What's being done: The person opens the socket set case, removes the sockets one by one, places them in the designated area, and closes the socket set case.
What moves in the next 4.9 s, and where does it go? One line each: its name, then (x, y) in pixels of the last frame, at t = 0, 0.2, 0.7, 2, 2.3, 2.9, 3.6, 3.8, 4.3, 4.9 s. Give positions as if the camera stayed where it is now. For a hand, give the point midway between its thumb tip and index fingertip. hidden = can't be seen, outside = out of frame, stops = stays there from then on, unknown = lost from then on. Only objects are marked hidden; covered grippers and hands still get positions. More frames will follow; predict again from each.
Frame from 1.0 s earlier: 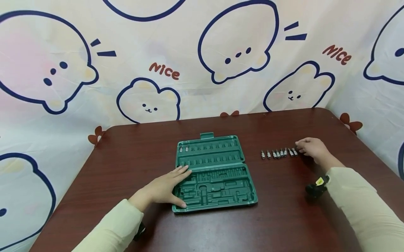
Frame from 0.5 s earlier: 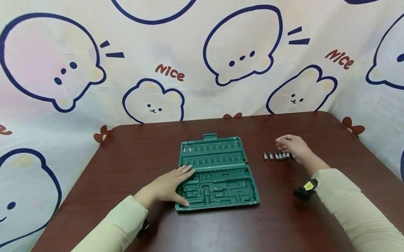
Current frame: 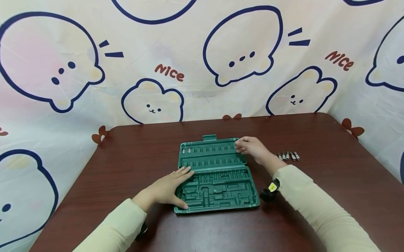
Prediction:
small silver bit socket: (189, 150) (189, 150) (189, 150) (188, 148) (189, 149) (194, 140) (223, 140) (235, 142) (278, 148) (305, 153)
right hand: (231, 143) (219, 143) (195, 140) (183, 144) (183, 146) (191, 136) (219, 135) (231, 136) (274, 143) (301, 147)

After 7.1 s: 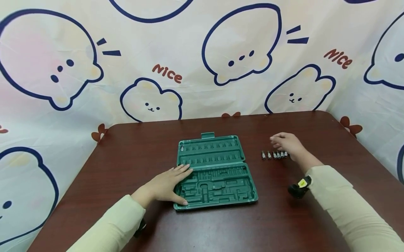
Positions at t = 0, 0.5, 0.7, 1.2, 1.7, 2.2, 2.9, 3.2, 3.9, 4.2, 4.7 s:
small silver bit socket: (182, 148) (182, 148) (182, 148) (182, 148) (183, 148) (182, 148) (184, 144) (189, 138) (218, 136) (247, 137) (288, 142)
right hand: (266, 138) (224, 141) (210, 141) (189, 142) (180, 146) (178, 145) (179, 141) (185, 134) (215, 131) (243, 132) (283, 136)

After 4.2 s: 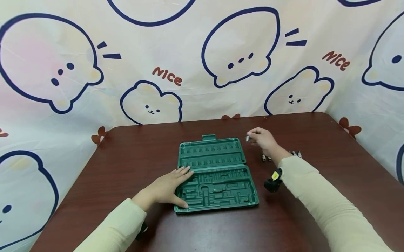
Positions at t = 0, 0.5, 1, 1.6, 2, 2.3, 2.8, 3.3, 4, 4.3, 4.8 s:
small silver bit socket: (247, 139) (288, 143) (308, 152) (304, 154) stops
right hand: (243, 133) (283, 138) (302, 145) (297, 148) (297, 149) (298, 149) (288, 141) (246, 139) (233, 142) (233, 139) (233, 133)

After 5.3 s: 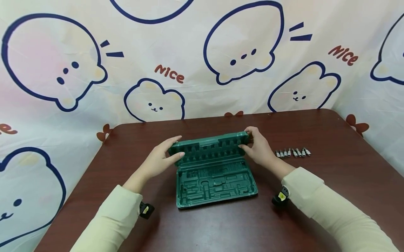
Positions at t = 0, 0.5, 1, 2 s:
green plastic socket set case: (214, 168) (216, 179) (215, 179) hidden
left hand: (178, 145) (184, 173) (191, 195) unknown
right hand: (238, 138) (239, 164) (240, 183) unknown

